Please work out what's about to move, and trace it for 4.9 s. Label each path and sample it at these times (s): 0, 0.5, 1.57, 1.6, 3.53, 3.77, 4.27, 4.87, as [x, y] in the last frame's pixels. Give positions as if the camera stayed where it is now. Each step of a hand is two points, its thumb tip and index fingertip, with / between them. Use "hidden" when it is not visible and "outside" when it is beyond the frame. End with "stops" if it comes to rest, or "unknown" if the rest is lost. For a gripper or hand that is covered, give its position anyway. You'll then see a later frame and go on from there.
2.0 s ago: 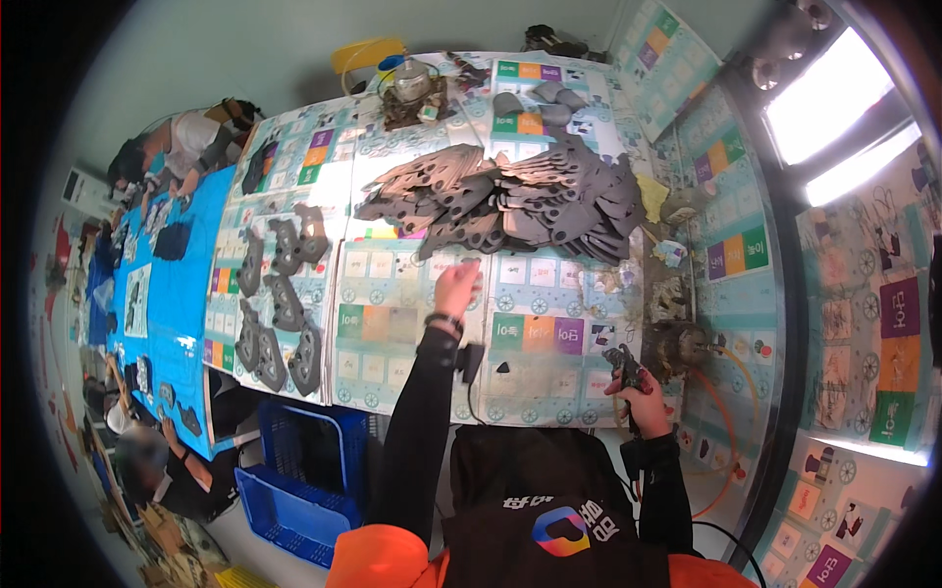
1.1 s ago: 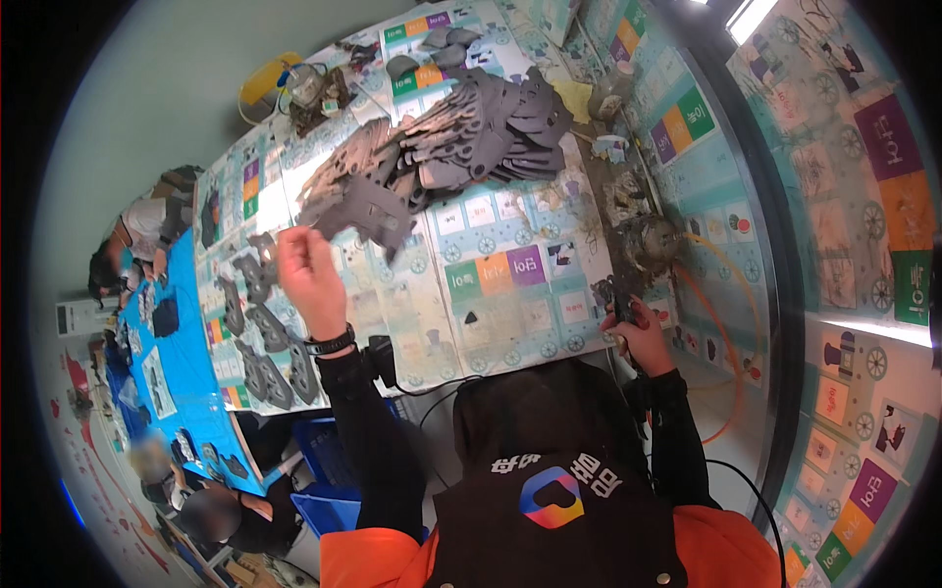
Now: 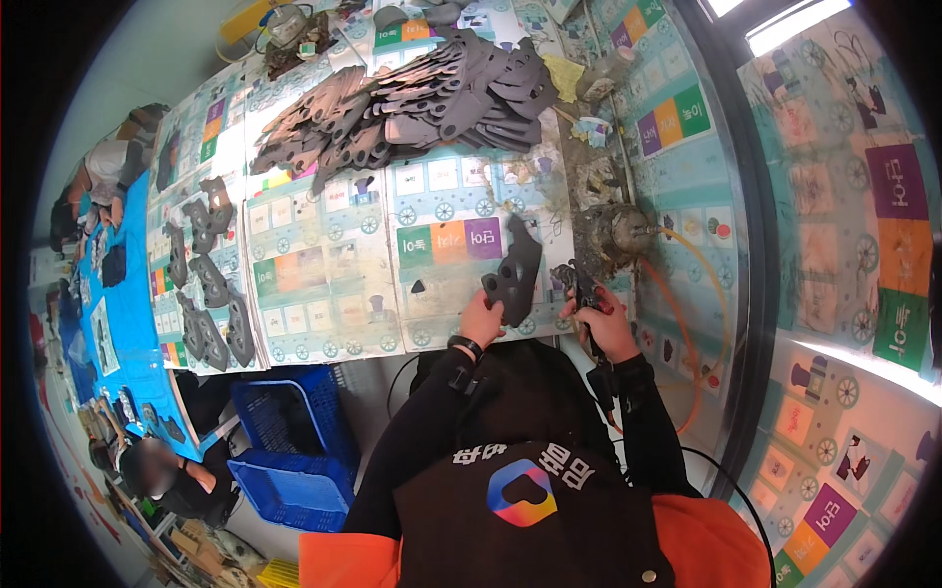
glue spray gun with hose: [577, 285] [548, 312] [526, 323] [526, 323] [558, 303] [564, 296] [573, 287] [565, 294]
right hand: [580, 311]/[574, 292] [554, 336]/[544, 319] [536, 345]/[530, 331] [535, 346]/[528, 331] [560, 325]/[556, 315] [565, 319]/[562, 310] [571, 309]/[569, 302] [565, 316]/[561, 308]

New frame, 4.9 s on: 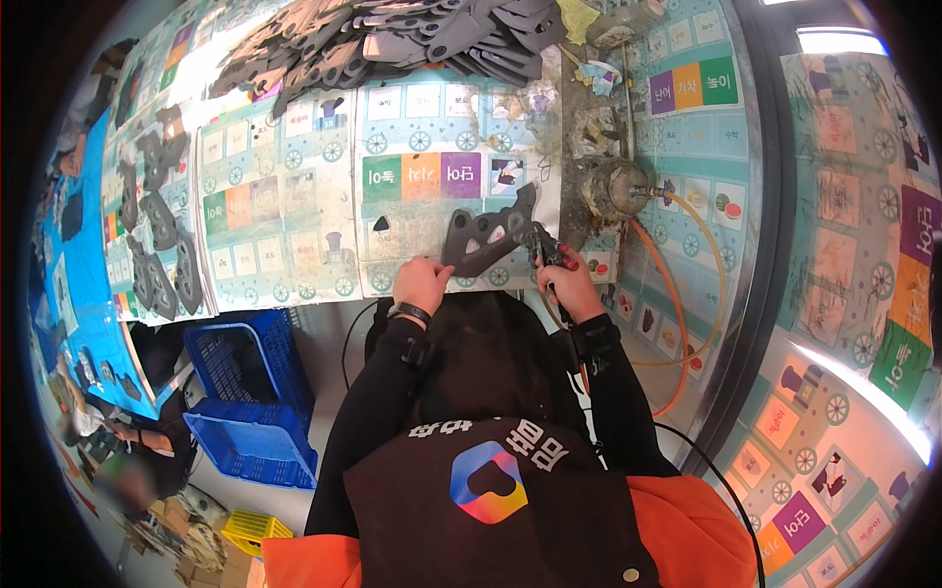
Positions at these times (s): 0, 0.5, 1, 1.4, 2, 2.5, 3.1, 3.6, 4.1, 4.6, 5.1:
glue spray gun with hose: [545, 247] [535, 243] [521, 257] [516, 254] [508, 265] [559, 237] [560, 225] [569, 251] [579, 261] [552, 261] [507, 274]
gray perforated shoe panel: [489, 235] [490, 236] [491, 235] [490, 235] [493, 234] [457, 204] [171, 146] stops
gray perforated shoe panel: hidden hidden hidden hidden hidden hidden hidden [358, 57] [388, 141] [478, 222] [486, 228]
left hand: [451, 269]/[441, 273] [451, 269]/[442, 273] [452, 270]/[442, 273] [452, 269]/[443, 273] [454, 265]/[444, 271] [420, 228]/[411, 224] [218, 202]/[221, 206] [371, 66]/[360, 77] [358, 177]/[360, 167] [449, 254]/[453, 256] [455, 266]/[441, 270]
right hand: [543, 272]/[539, 262] [535, 267]/[532, 257] [526, 282]/[521, 274] [517, 281]/[512, 268] [509, 288]/[503, 278] [559, 259]/[551, 240] [557, 251]/[549, 229] [564, 281]/[562, 258] [572, 283]/[571, 262] [551, 289]/[546, 270] [510, 298]/[504, 282]

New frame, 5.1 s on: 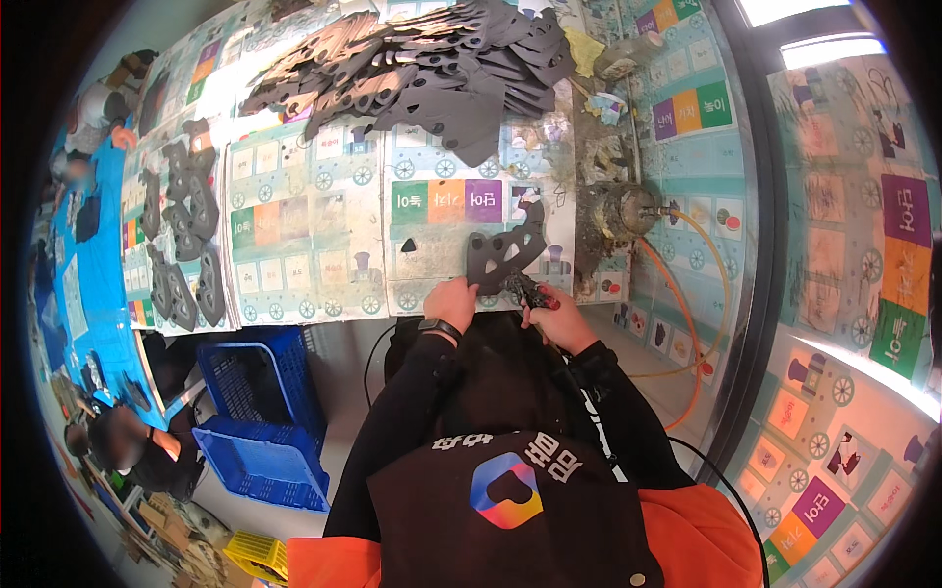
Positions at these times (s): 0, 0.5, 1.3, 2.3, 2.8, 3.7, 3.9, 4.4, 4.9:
glue spray gun with hose: [527, 293] [522, 292] [531, 285] [554, 265] [563, 256] [555, 261] [551, 258] [539, 266] [532, 270]
right hand: [531, 314]/[524, 300] [527, 312]/[522, 302] [533, 307]/[529, 297] [555, 288]/[551, 279] [561, 279]/[558, 271] [555, 283]/[551, 276] [552, 281]/[549, 274] [540, 292]/[537, 282] [535, 295]/[531, 288]

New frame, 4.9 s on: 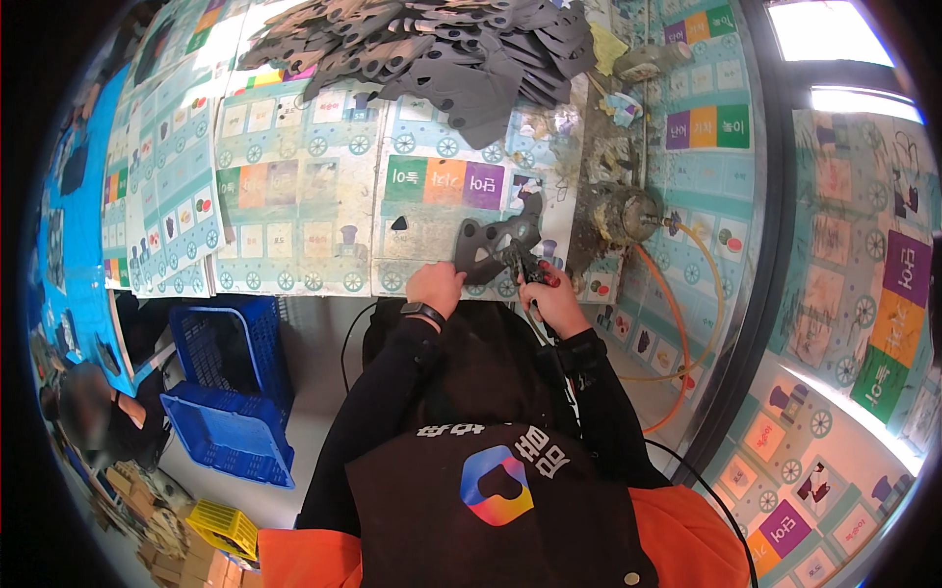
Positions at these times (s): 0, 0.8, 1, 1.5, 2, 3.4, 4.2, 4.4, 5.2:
glue spray gun with hose: [525, 265] [504, 279] [553, 260] [578, 243] [570, 256] [563, 278] [517, 287] [511, 285] [532, 279]
gray perforated shoe panel: [497, 243] [487, 240] [497, 235] [174, 210] [154, 227] stops
gray perforated shoe panel: hidden hidden hidden hidden [411, 85] [499, 243] stops
left hand: [463, 276]/[451, 279] [457, 273]/[446, 278] [459, 255]/[451, 254] [180, 244]/[180, 240] [410, 102]/[387, 105] [474, 275]/[469, 278] [464, 278]/[453, 279] stops
right hand: [526, 290]/[522, 282] [508, 299]/[503, 284] [546, 284]/[541, 266] [573, 268]/[568, 247] [567, 285]/[566, 262] [558, 304]/[553, 286] [521, 310]/[517, 298] [518, 311]/[514, 300] [532, 303]/[528, 293]

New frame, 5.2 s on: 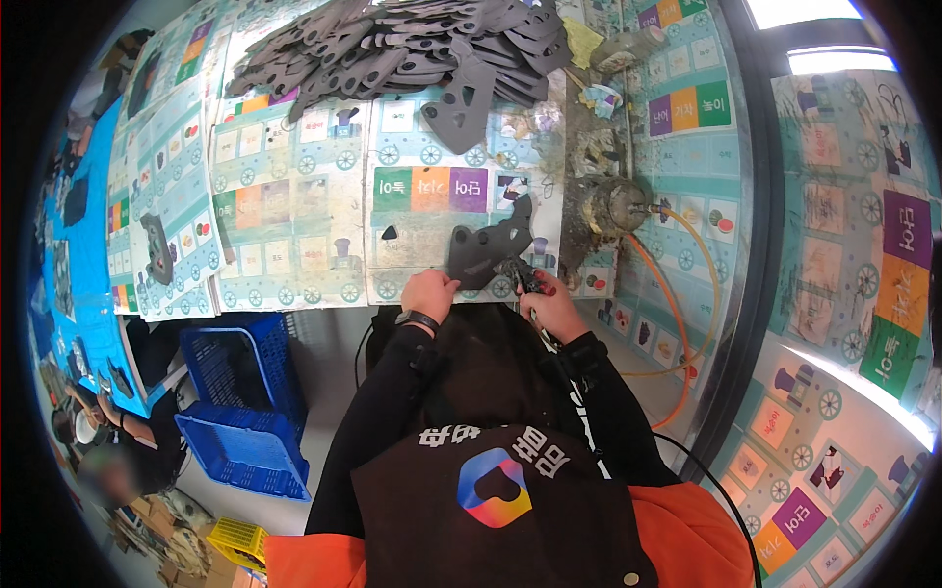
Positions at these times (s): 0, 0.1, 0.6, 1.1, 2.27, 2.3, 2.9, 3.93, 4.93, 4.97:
glue spray gun with hose: [524, 278] [525, 275] [541, 263] [555, 253] [532, 256] [530, 256] [516, 266] [571, 250] hidden hidden
gray perforated shoe panel: [490, 248] [488, 249] [490, 250] [490, 249] [489, 248] [489, 248] [487, 249] [411, 254] [200, 212] [200, 212]
left hand: [457, 283]/[447, 286] [456, 283]/[447, 286] [457, 282]/[446, 286] [456, 283]/[446, 286] [458, 283]/[447, 286] [458, 282]/[447, 286] [458, 282]/[447, 286] [381, 285]/[374, 287] [214, 364]/[220, 358] [219, 378]/[225, 373]
right hand: [525, 302]/[521, 293] [527, 299]/[523, 288] [541, 288]/[539, 280] [551, 277]/[548, 267] [533, 282]/[530, 274] [532, 283]/[528, 274] [519, 291]/[513, 281] [563, 274]/[566, 244] [280, 232]/[279, 227] [279, 226]/[278, 222]

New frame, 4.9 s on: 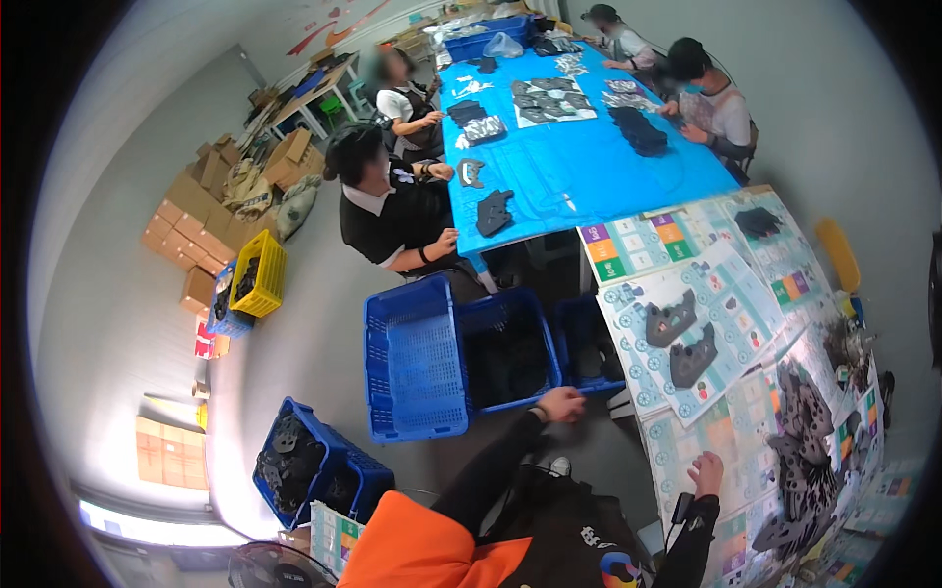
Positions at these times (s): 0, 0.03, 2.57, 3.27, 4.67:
left hand: [585, 399]/[585, 401] [565, 400]/[566, 403] [428, 393]/[430, 392] [432, 354]/[432, 343] [427, 356]/[433, 362]
right hand: [703, 458]/[702, 452] [705, 454]/[703, 448] [670, 404]/[683, 402] [594, 352]/[590, 350] [586, 338]/[581, 338]

